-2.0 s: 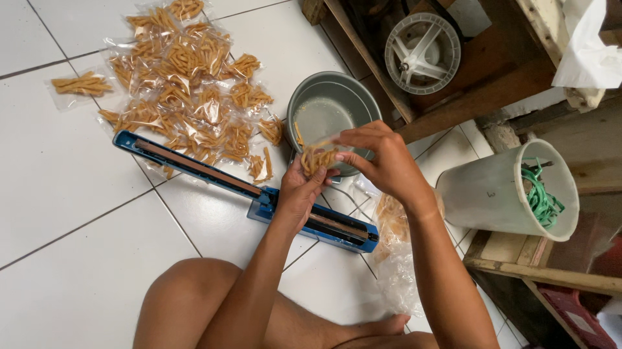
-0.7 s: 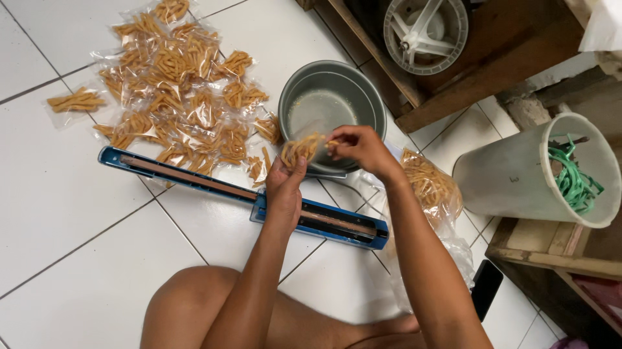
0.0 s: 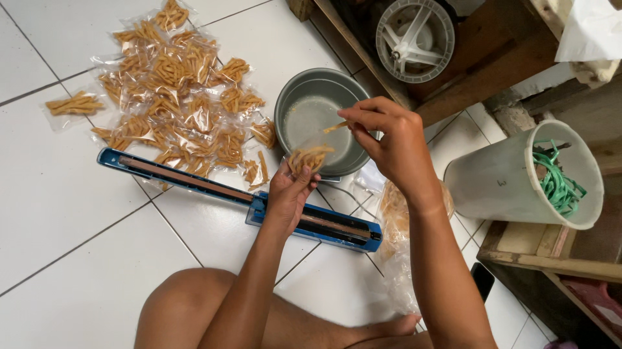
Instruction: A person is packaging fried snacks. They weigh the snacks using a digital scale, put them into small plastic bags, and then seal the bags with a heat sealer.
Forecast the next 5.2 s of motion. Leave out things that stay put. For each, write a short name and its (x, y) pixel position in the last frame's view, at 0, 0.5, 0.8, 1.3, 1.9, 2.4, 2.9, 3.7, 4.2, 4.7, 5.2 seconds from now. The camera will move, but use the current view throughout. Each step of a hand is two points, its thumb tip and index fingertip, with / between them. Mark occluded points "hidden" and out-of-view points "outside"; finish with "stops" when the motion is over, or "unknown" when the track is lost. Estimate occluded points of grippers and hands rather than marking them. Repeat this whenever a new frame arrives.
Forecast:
small clear bag of snacks: (308, 158) (307, 152) (309, 157) (301, 154) (298, 151) (312, 166) (365, 257) (363, 303) (370, 314) (362, 332) (343, 307)
left hand: (308, 166)/(303, 153) (307, 166)/(303, 157) (312, 169)/(308, 158) (292, 161)/(291, 149) (295, 158)/(290, 144) (313, 174)/(310, 162) (362, 269)/(364, 247) (362, 310)/(358, 284) (361, 299)/(365, 290) (372, 310)/(373, 310) (339, 304)/(341, 295)
right hand: (349, 128)/(334, 118) (341, 143)/(331, 136) (340, 141)/(336, 140) (331, 116)/(328, 103) (311, 168)/(309, 163) (338, 150)/(334, 144) (404, 278)/(404, 274) (385, 300)/(379, 289) (375, 310)/(374, 299) (385, 308)/(383, 304) (363, 306)/(358, 295)

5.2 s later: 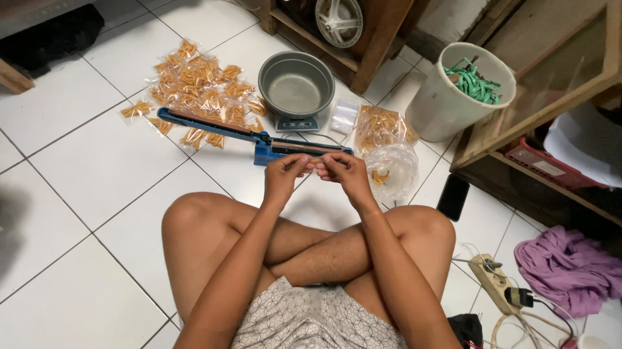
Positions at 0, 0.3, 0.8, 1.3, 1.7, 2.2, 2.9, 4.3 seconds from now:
small clear bag of snacks: (315, 165) (310, 150) (313, 137) (315, 129) (315, 132) (308, 132) (310, 131) (306, 142)
blue heat sealer: (263, 142) (263, 142) (263, 142) (263, 142) (263, 142) (263, 142) (263, 142) (294, 141)
left hand: (311, 160)/(313, 158) (307, 142)/(309, 143) (308, 148)/(307, 144) (302, 146)/(302, 136) (318, 171)/(311, 142) (320, 179)/(317, 152) (323, 186)/(317, 153) (317, 183)/(310, 151)
right hand: (327, 159)/(324, 158) (318, 146)/(318, 144) (319, 151)/(320, 146) (316, 146)/(315, 140) (316, 149)/(315, 141) (303, 137)/(304, 115) (306, 141)/(304, 115) (328, 103)/(329, 103)

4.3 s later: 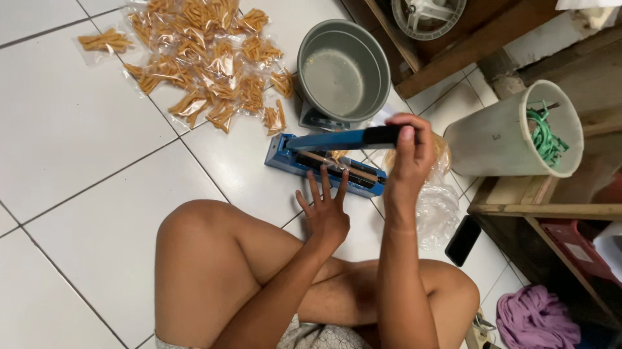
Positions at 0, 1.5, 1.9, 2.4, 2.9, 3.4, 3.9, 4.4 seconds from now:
small clear bag of snacks: (337, 156) (342, 140) (335, 148) (336, 150) (328, 160) (335, 149) (336, 151) (327, 188)
blue heat sealer: (326, 153) (315, 161) (309, 167) (314, 170) (317, 157) (270, 150) (279, 149) (279, 149)
left hand: (340, 209)/(341, 170) (331, 212)/(337, 175) (329, 215)/(335, 179) (328, 213)/(334, 178) (331, 211)/(333, 180) (327, 213)/(326, 190) (325, 182)/(332, 184) (335, 187)/(329, 181)
right hand: (398, 134)/(398, 134) (369, 161)/(358, 163) (366, 165)/(355, 167) (369, 159)/(365, 157) (333, 123)/(358, 91) (260, 141)/(255, 123) (362, 130)/(352, 128) (334, 172)/(336, 157)

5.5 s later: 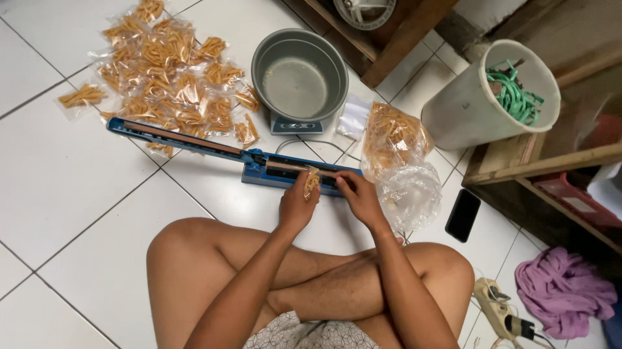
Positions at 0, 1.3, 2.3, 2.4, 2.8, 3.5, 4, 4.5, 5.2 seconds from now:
blue heat sealer: (255, 161) (255, 161) (241, 165) (238, 164) (277, 156) (293, 166) (291, 161) stops
left hand: (314, 188)/(310, 170) (315, 176)/(311, 179) (302, 190)/(303, 189) (303, 188)/(303, 188) (313, 173)/(309, 178) stops
right hand: (330, 172)/(325, 173) (328, 172)/(317, 167) (219, 161)/(203, 137) (211, 161)/(192, 135) (318, 122)/(331, 106) (328, 147)/(323, 149) (328, 148)/(326, 157) stops

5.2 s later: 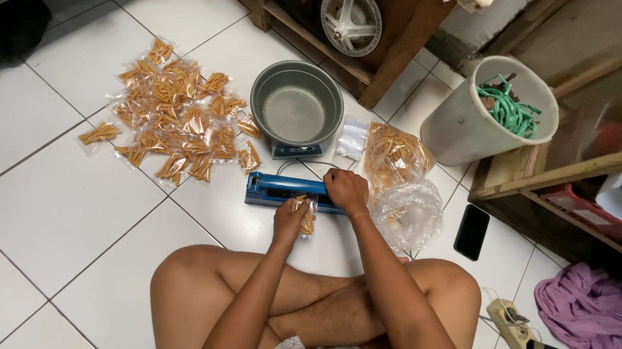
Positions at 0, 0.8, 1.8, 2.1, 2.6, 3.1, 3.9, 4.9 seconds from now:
small clear bag of snacks: (306, 215) (301, 214) (306, 214) (306, 216) (300, 200) (274, 160) hidden hidden
blue heat sealer: (294, 190) (274, 180) (254, 181) stops
left hand: (318, 203)/(314, 206) (306, 202)/(304, 205) (312, 200)/(312, 204) (311, 197)/(313, 203) (295, 187)/(299, 186) (243, 167)/(239, 151) (238, 165)/(238, 150) (401, 213)/(372, 201)
right hand: (332, 176)/(330, 183) (247, 174)/(245, 160) (316, 189)/(306, 180) (312, 196)/(309, 186) (316, 174)/(312, 164) (266, 147)/(271, 143) (264, 164)/(263, 157) (373, 209)/(376, 211)

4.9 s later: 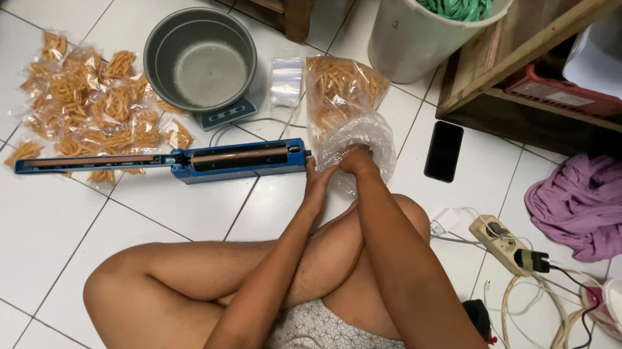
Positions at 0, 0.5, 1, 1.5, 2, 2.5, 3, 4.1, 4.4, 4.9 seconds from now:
large plastic bag of snacks: (348, 118) (339, 117) (345, 119) (351, 107) (337, 109) (341, 114) (341, 114) (341, 114) (341, 114) (346, 120)
handful of fried snack sticks: hidden hidden hidden (348, 128) (343, 135) (252, 141) (182, 95) (194, 98) stops
left hand: (335, 159)/(311, 154) (316, 146)/(321, 144) (333, 144)/(304, 131) (320, 129)/(318, 120) (298, 125)/(296, 118) (217, 170)/(216, 156) (170, 154)/(171, 143) (305, 165)/(294, 147) (322, 152)/(303, 133) (339, 160)/(323, 133)
right hand: (332, 158)/(340, 157) (328, 154)/(333, 157) (341, 146)/(342, 146) (345, 125)/(349, 131) (350, 135)/(353, 146) (244, 131)/(246, 138) (191, 103)/(186, 97) (335, 151)/(336, 154) (327, 148)/(331, 150) (327, 147)/(331, 148)

